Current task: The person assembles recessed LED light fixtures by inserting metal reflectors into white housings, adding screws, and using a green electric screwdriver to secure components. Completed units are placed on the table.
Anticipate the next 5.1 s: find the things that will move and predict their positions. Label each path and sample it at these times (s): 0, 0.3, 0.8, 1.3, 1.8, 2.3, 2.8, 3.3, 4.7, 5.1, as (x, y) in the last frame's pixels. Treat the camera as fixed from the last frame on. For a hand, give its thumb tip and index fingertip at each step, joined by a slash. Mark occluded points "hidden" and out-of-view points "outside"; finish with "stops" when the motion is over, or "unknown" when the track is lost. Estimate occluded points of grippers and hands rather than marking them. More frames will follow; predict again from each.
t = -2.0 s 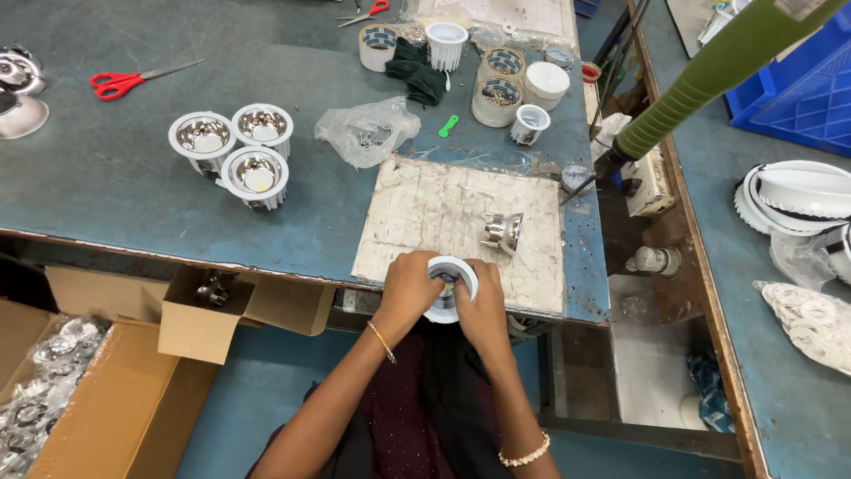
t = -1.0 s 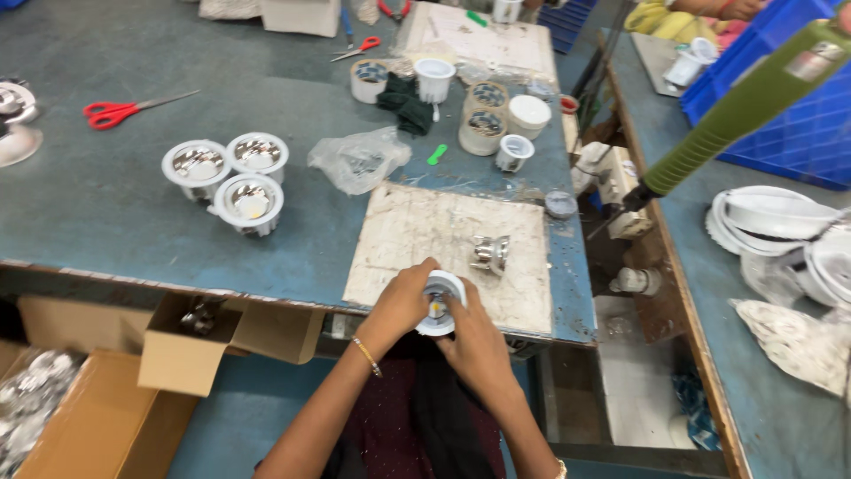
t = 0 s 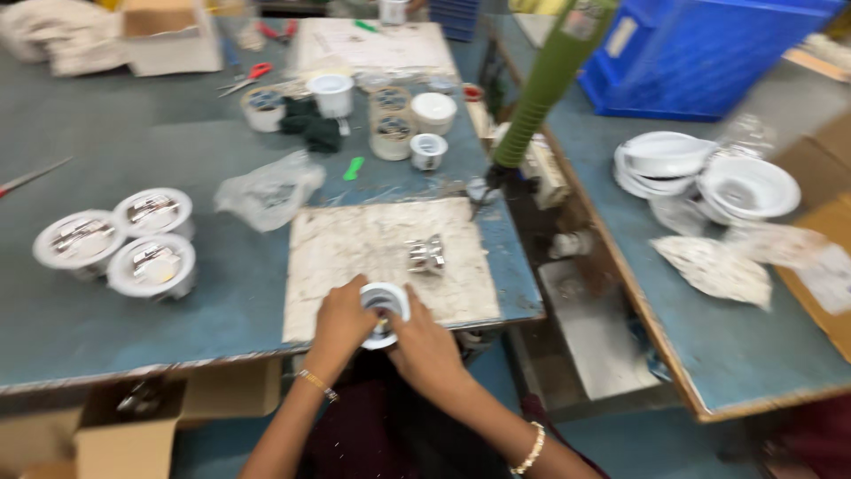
white light housing: (382, 314) (384, 309) (389, 306) (385, 299) (396, 305) (403, 309) (398, 313) (393, 316) (389, 303) (398, 277)
chrome reflector cup: (425, 254) (425, 254) (425, 254) (425, 254) (425, 254) (444, 249) (397, 308) (390, 313) (399, 296) hidden
left hand: (377, 309)/(370, 289) (380, 306)/(370, 284) (380, 309)/(372, 289) (386, 302)/(370, 278) (407, 342)/(385, 278) (401, 342)/(397, 282) (402, 344)/(397, 284) (402, 344)/(393, 281) (399, 318)/(389, 279) (387, 296)/(381, 258)
right hand: (393, 349)/(387, 305) (400, 342)/(388, 304) (394, 343)/(390, 304) (394, 336)/(387, 299) (438, 268)/(449, 242) (443, 260)/(446, 224) (393, 334)/(374, 295) (395, 334)/(371, 299) (395, 340)/(387, 291) (400, 303)/(414, 259)

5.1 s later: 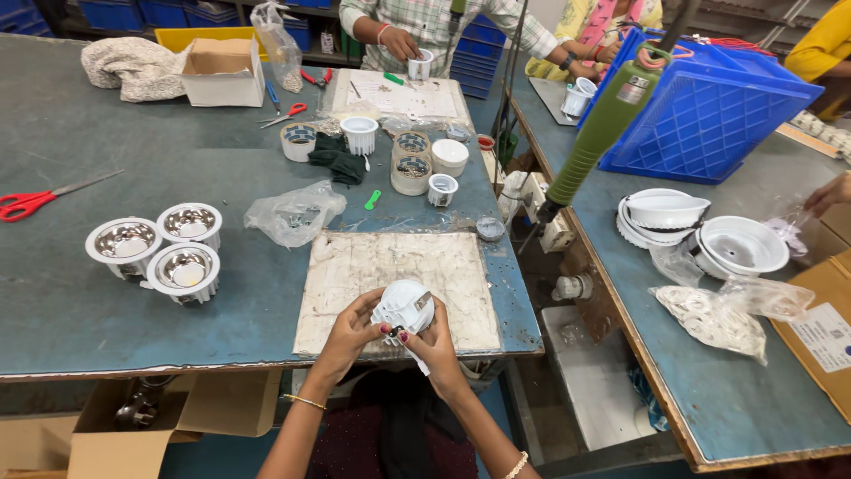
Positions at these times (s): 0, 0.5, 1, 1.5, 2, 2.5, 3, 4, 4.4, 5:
white light housing: (403, 310) (397, 317) (404, 315) (402, 324) (407, 333) (409, 348) (406, 348) (401, 370) (411, 388) (414, 363)
left hand: (391, 328)/(387, 291) (390, 343)/(380, 297) (394, 333)/(389, 302) (393, 319)/(391, 311) (409, 340)/(397, 304) (407, 367)/(415, 310) (403, 371)/(407, 318) (423, 415)/(390, 333) (424, 416)/(409, 357) (425, 382)/(418, 338)
right hand: (403, 335)/(419, 294) (408, 341)/(417, 308) (422, 329)/(424, 307) (428, 317)/(420, 322) (427, 320)/(440, 322) (422, 383)/(426, 382) (442, 378)/(446, 379) (402, 293)/(402, 279) (405, 303)/(405, 294) (450, 308)/(446, 304)

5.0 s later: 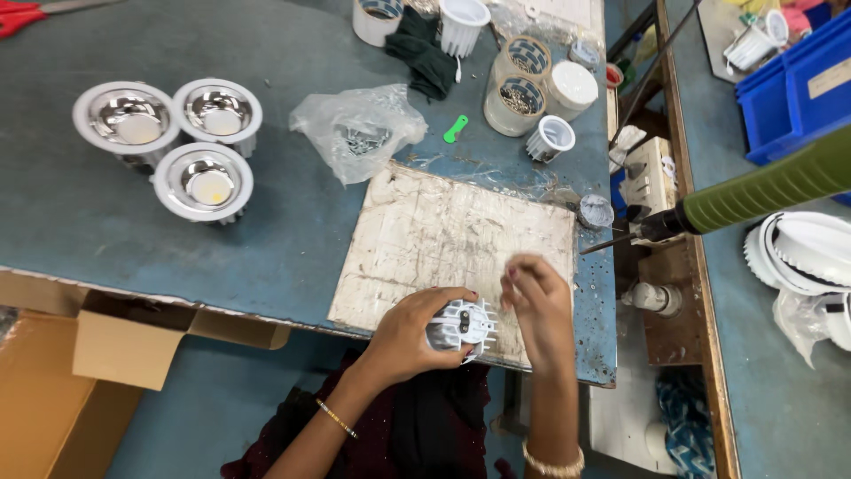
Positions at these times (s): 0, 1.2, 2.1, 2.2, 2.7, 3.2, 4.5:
white light housing: (460, 327) (463, 299) (461, 300) (461, 299) (462, 301) (462, 300) (469, 302)
green electric screwdriver: (771, 189) (771, 189) (771, 189) (771, 189) (771, 189) (771, 189) (756, 217)
left hand: (467, 353)/(471, 300) (471, 321)/(472, 272) (466, 323)/(468, 273) (468, 322)/(469, 273) (469, 322)/(470, 273) (468, 323)/(471, 274) (474, 326)/(475, 278)
right hand: (514, 273)/(510, 266) (509, 292)/(502, 294) (500, 307)/(498, 296) (503, 307)/(507, 292) (499, 311)/(502, 295) (500, 317)/(494, 303) (842, 253)/(644, 231)

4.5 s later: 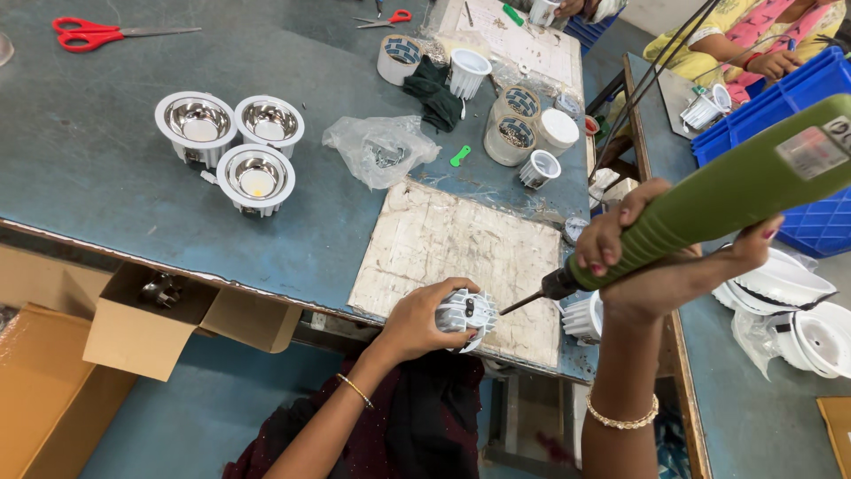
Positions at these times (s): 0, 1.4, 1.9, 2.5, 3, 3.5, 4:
white light housing: (465, 317) (462, 325) (461, 329) (454, 311) (451, 297) stops
green electric screwdriver: (711, 202) (657, 204) (632, 219) (644, 202) outside (838, 350) outside
left hand: (472, 337)/(473, 292) (468, 347)/(471, 299) (467, 350)/(469, 303) (460, 331)/(461, 284) (467, 234)/(477, 215) (474, 253)/(473, 249) (470, 361)/(480, 335)
right hand: (779, 253)/(627, 242) (711, 266)/(604, 247) (579, 242)/(592, 241) (551, 218)/(567, 216) (710, 227)/(709, 225) (822, 355)/(670, 317) (825, 372)/(650, 304)

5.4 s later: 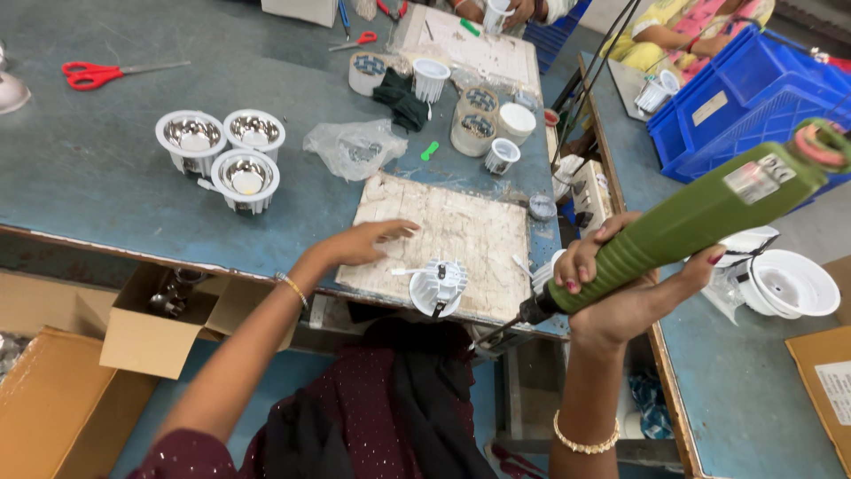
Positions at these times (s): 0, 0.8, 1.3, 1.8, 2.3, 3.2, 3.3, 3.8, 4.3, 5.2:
white light housing: (437, 286) (441, 283) (442, 281) (440, 282) (443, 286) (441, 289) (441, 284) (446, 267) (315, 217) (127, 141)
chrome reflector cup: hidden hidden hidden hidden hidden hidden hidden hidden (315, 221) (123, 132)
green electric screwdriver: (681, 226) (673, 226) (680, 227) (615, 167) (546, 139) (515, 145) (522, 146) (652, 137) (683, 128) (683, 128)
small metal screw: (472, 347) (483, 355) (496, 348) (457, 285) hidden hidden hidden hidden hidden hidden
left hand: (383, 259)/(420, 226) (439, 313)/(449, 251) (443, 296)/(460, 262) (456, 270)/(455, 269) (462, 275)/(462, 274) (460, 280)/(461, 277) (459, 274)/(462, 269) (462, 293)/(449, 226) (278, 205)/(306, 193) (90, 94)/(153, 134)
right hand: (726, 271)/(603, 251) (726, 274)/(605, 265) (746, 281)/(623, 264) (680, 228)/(582, 211) (626, 203)/(538, 188) (588, 219)/(508, 204) (582, 209)/(508, 200) (702, 173)/(601, 171) (620, 236)/(640, 230) (439, 265)/(441, 262)

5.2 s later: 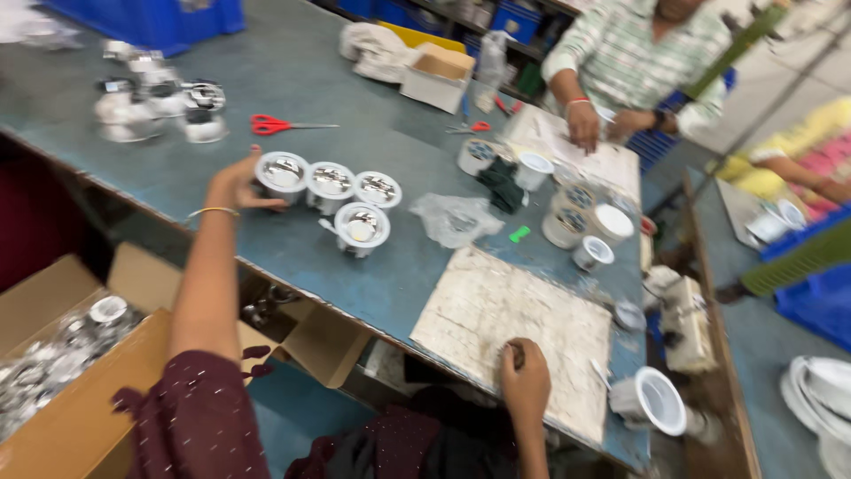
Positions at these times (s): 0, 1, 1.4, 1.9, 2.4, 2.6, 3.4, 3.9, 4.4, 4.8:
white light housing: (649, 400) (642, 433) (525, 379) (525, 375) (489, 382) (491, 373) (496, 367) (493, 364) (487, 354) (496, 330)
left hand: (267, 139)/(297, 175) (381, 338)/(391, 304) (465, 406)/(506, 336) (459, 400)/(465, 348) (460, 371)/(472, 344) (457, 366)/(481, 340) (467, 378)/(481, 316) (472, 365)/(483, 325) (386, 353)/(382, 377) (263, 313)/(257, 302)
right hand: (509, 347)/(510, 345) (563, 440)/(582, 443) (492, 404)/(499, 383) (498, 390)/(508, 347) (479, 385)/(474, 351) (487, 371)/(485, 345) (493, 376)/(486, 361) (479, 371)/(482, 358) (501, 350)/(496, 351) (532, 337)/(523, 333)

